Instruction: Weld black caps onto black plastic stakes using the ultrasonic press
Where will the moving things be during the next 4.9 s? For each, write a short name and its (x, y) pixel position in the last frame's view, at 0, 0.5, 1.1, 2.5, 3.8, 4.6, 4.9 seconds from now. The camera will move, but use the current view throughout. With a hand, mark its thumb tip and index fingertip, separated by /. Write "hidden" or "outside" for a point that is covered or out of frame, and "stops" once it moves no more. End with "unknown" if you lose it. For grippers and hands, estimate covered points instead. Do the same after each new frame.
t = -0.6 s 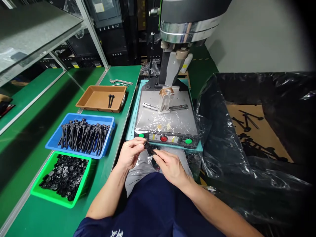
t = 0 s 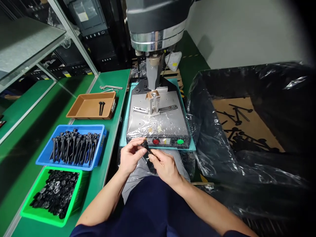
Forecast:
black round cap: (145, 144) (159, 125) (161, 112) (152, 95) stops
black plastic stake: (149, 151) (160, 136) (159, 118) (155, 102) (152, 105) stops
clear plastic film: (156, 142) (156, 142) (156, 142) (156, 142) (154, 128) (156, 113) (156, 114)
left hand: (146, 150)/(144, 143) (163, 128)/(159, 123) (163, 117)/(159, 104) (147, 107)/(148, 105) (130, 101)/(125, 103) (134, 82)/(131, 85) (134, 84)/(132, 88)
right hand: (151, 154)/(148, 156) (160, 136)/(156, 136) (162, 115)/(161, 110) (153, 94)/(155, 97) (191, 86)/(190, 88) (184, 75)/(183, 77) (182, 79)/(180, 81)

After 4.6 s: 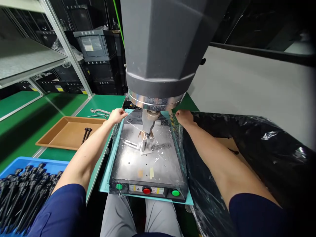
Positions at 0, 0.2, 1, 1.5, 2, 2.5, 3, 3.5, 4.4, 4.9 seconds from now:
clear plastic film: (148, 148) (148, 148) (145, 151) (147, 156) (147, 156) (147, 156) (147, 156) (144, 159) (144, 168) (142, 197)
left hand: (128, 114)/(125, 116) (128, 116)/(126, 119) (121, 117)/(121, 117) (117, 194)/(117, 193) (121, 190)/(122, 194) (121, 188)/(121, 193) (117, 196)/(114, 183) (94, 181)/(94, 181) (98, 211)/(89, 196) outside/(87, 236)
right hand: (177, 115)/(176, 116) (175, 118)/(174, 119) (199, 148)/(193, 141) (179, 221)/(176, 219) (173, 197)/(173, 201) (174, 194)/(174, 201) (169, 200)/(168, 185) (188, 193)/(180, 184) (197, 214)/(188, 203) outside

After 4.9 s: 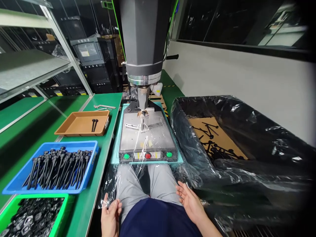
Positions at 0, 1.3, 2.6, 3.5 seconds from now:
black round cap: (143, 112) (143, 112) (134, 141) (108, 150)
black plastic stake: (143, 121) (143, 118) (135, 146) (112, 157)
left hand: (118, 200)/(107, 194) (122, 200)/(122, 201) (135, 150)/(137, 147) (109, 166)/(110, 162)
right hand: (183, 182)/(178, 182) (144, 113)/(144, 113) (135, 147)/(133, 138) (117, 157)/(119, 139)

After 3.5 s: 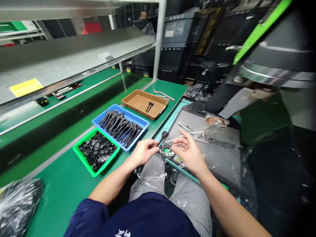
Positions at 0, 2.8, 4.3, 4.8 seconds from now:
black round cap: hidden (171, 157) (181, 161) (208, 156)
black plastic stake: hidden (221, 188) (179, 168) (196, 163)
left hand: (158, 148)/(159, 146) (173, 162)/(168, 155) (181, 166)/(183, 160) (206, 159)/(214, 154)
right hand: (171, 146)/(178, 132) (219, 190)/(215, 184) (185, 167)/(180, 164) (211, 159)/(204, 150)

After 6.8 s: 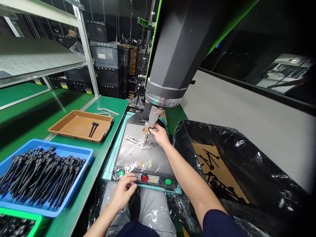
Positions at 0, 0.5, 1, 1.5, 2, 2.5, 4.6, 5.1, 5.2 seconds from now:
clear plastic film: (141, 181) (141, 181) (141, 181) (144, 177) (144, 175) (145, 157) (146, 145) (147, 143) (147, 143)
left hand: (136, 185)/(138, 181) (133, 186)/(135, 184) (120, 181)/(122, 178) (124, 146)/(125, 140) (125, 145)/(127, 139) (120, 126)/(118, 129) (125, 116)/(124, 118) (116, 127)/(115, 125) (115, 163)/(115, 165)
right hand: (150, 129)/(149, 127) (149, 129)/(148, 128) (157, 130)/(155, 126) (163, 146)/(159, 142) (170, 137)/(165, 136) (167, 124)/(167, 126) unknown

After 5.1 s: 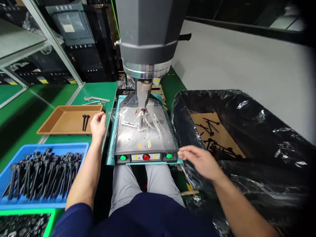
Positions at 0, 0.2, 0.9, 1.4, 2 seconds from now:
left hand: (105, 118)/(105, 115) (113, 153)/(115, 154) (127, 158)/(125, 165) (121, 158)/(121, 159) (127, 161)/(127, 160)
right hand: (183, 150)/(179, 149) (171, 165)/(171, 167) (169, 158)/(169, 163) (174, 161)/(176, 156) (191, 154)/(187, 156)

